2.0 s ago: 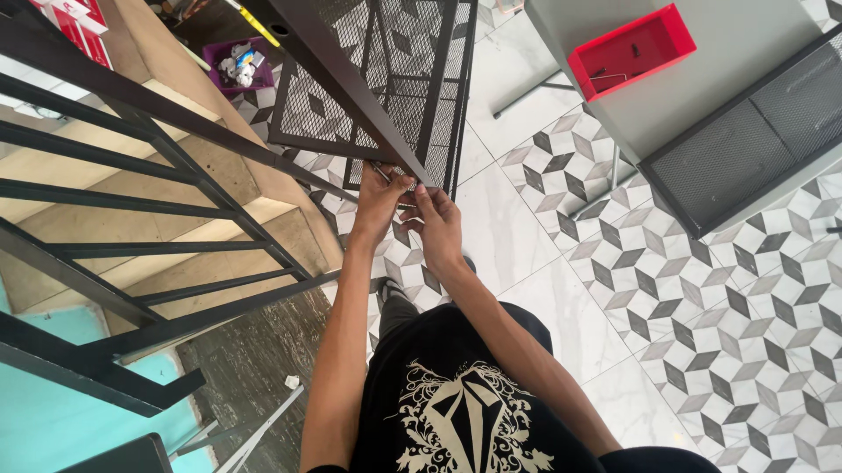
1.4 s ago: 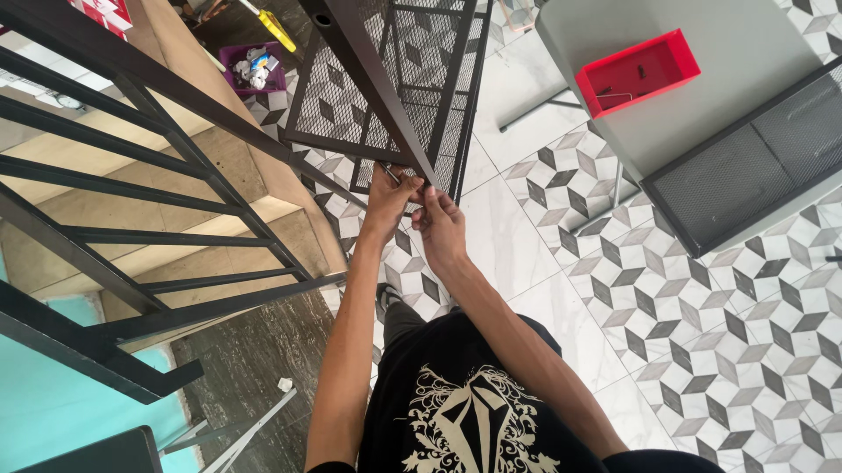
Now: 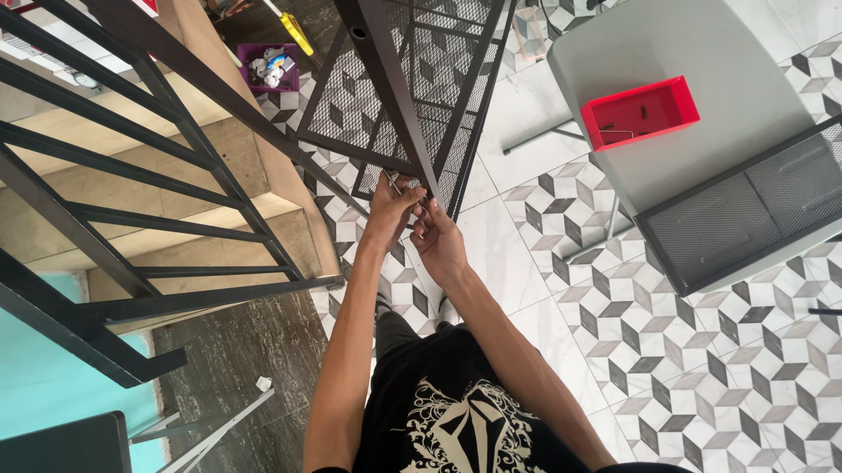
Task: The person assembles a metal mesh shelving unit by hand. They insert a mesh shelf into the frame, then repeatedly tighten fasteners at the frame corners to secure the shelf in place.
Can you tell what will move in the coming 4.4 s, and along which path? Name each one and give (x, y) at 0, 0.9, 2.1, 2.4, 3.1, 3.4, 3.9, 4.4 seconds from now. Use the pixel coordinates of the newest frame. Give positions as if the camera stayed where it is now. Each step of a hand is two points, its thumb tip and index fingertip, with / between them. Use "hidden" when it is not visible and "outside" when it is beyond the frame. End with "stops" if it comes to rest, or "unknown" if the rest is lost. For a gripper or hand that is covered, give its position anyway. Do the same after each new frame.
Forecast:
black metal mesh shelving unit: (401, 92) (428, 121) (428, 121) (428, 121) (423, 99) (422, 66) (437, 70) (419, 60)
small black screw: hidden hidden (615, 156) (542, 192) hidden hidden hidden hidden
silver hex key: (393, 183) (501, 238) hidden hidden hidden hidden hidden hidden
left hand: (422, 190)/(407, 170) (495, 221)/(508, 225) (583, 178)/(585, 187) (526, 190)/(529, 194) (278, 144)/(286, 143) (316, 82)/(334, 88) (355, 88)/(365, 103) (357, 108)/(371, 126)
right hand: (436, 201)/(426, 203) (534, 230)/(521, 228) (621, 161)/(625, 159) (551, 205)/(550, 200) (476, 178)/(472, 170) (460, 175)/(459, 171) (466, 183)/(474, 175) (505, 119)/(506, 115)

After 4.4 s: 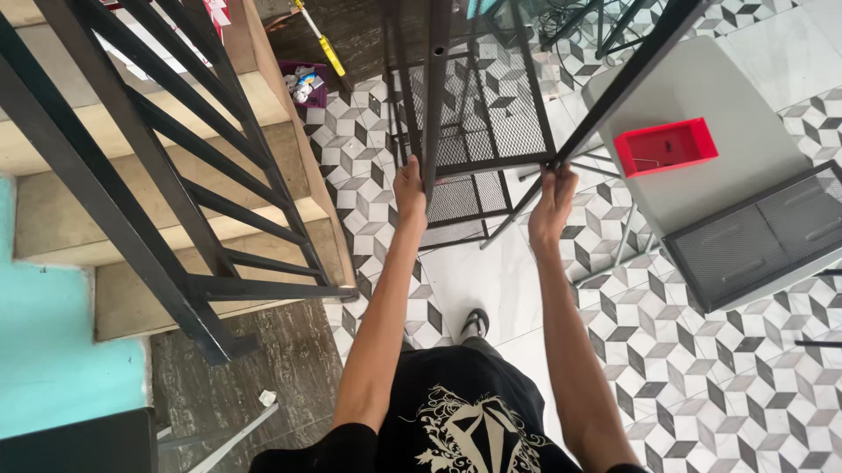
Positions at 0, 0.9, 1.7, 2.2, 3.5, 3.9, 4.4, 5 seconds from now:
black metal mesh shelving unit: (471, 118) (456, 117) (450, 107) (454, 108) (445, 108) (448, 108) (454, 105) (455, 105)
left hand: (411, 156)/(422, 173) (440, 173)/(430, 188) (448, 188)/(451, 191) (449, 189)/(453, 193) (447, 170)/(457, 184) (451, 170)/(443, 185) (457, 172)/(455, 182) (454, 174)/(447, 187)
right hand: (552, 175)/(552, 170) (465, 211)/(463, 211) (470, 198)/(474, 198) (477, 197)/(473, 199) (469, 199)/(473, 198) (467, 197)/(471, 197) (471, 195)/(469, 202) (472, 200)/(475, 202)

